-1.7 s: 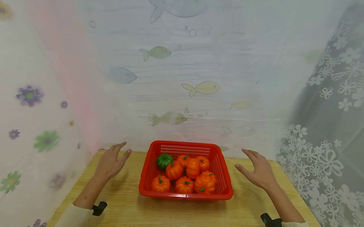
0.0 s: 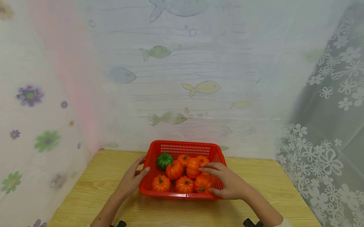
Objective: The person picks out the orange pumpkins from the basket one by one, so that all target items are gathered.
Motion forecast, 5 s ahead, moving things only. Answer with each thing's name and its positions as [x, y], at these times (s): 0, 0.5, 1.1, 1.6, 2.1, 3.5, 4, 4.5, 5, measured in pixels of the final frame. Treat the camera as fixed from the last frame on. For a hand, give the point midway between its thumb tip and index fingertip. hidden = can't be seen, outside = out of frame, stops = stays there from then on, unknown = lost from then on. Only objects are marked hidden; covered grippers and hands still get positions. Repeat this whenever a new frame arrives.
small orange pumpkin: [204, 184] [204, 184] [204, 184] [209, 181] [216, 171] [237, 155] [237, 159] [236, 162] [235, 162]
right hand: [203, 180] [201, 183] [202, 184] [207, 178] [213, 169] [237, 153] [237, 157] stops

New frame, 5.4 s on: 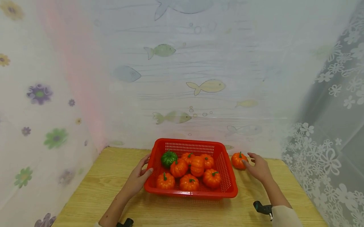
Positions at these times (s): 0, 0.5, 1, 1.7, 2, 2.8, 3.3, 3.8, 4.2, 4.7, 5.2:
small orange pumpkin: [197, 166] [197, 166] [197, 166] [197, 166] [197, 166] [199, 166] [202, 162] [208, 160] [220, 157] [231, 154] [243, 152]
right hand: [243, 157] [234, 151] [217, 153] [197, 158] [193, 163] [192, 165] [198, 161] [207, 159] [218, 156] [230, 154] [242, 152]

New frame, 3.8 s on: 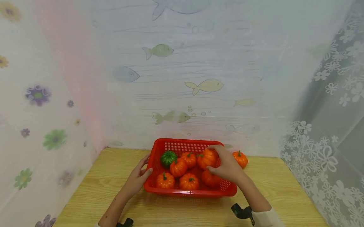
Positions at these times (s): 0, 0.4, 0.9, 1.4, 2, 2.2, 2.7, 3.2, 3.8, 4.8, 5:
small orange pumpkin: [208, 159] [219, 156] [230, 153] [242, 151] [251, 151] [255, 152] [258, 156] [258, 161] stops
right hand: [206, 158] [217, 155] [229, 153] [240, 151] [251, 151] [254, 152] [259, 156] [257, 161] [258, 162] [241, 156] [233, 158]

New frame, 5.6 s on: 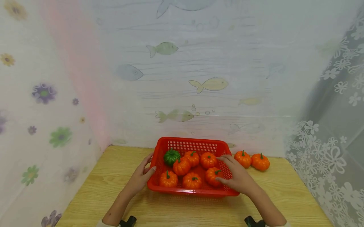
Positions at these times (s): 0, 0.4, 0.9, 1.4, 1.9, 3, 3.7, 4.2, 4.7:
small orange pumpkin: [214, 177] [214, 177] [214, 177] [214, 175] [218, 169] [248, 157] [266, 153] [273, 155] [277, 161]
right hand: [214, 168] [211, 172] [210, 177] [210, 175] [214, 170] [243, 156] [261, 152] [270, 153] [277, 158]

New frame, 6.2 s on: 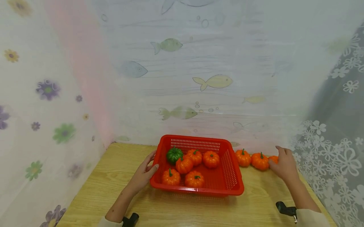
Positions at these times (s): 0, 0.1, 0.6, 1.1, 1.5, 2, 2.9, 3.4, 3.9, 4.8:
small orange pumpkin: [195, 180] [195, 180] [195, 180] [195, 180] [195, 180] [194, 179] [200, 176] [212, 171] [226, 166] [247, 161]
right hand: [272, 154] [267, 152] [243, 153] [214, 160] [199, 166] [191, 175] [196, 175] [208, 169] [222, 163] [242, 158]

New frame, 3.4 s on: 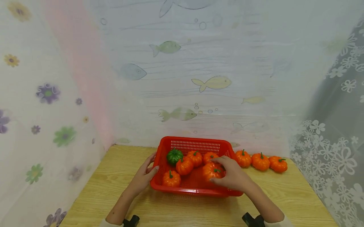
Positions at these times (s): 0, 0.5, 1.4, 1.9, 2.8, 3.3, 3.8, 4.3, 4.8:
small orange pumpkin: [213, 172] [226, 166] [247, 161] [249, 166] [246, 172] [249, 177] stops
right hand: [208, 170] [222, 164] [243, 158] [244, 163] [243, 170] [236, 158] [213, 155] [193, 161] [185, 166]

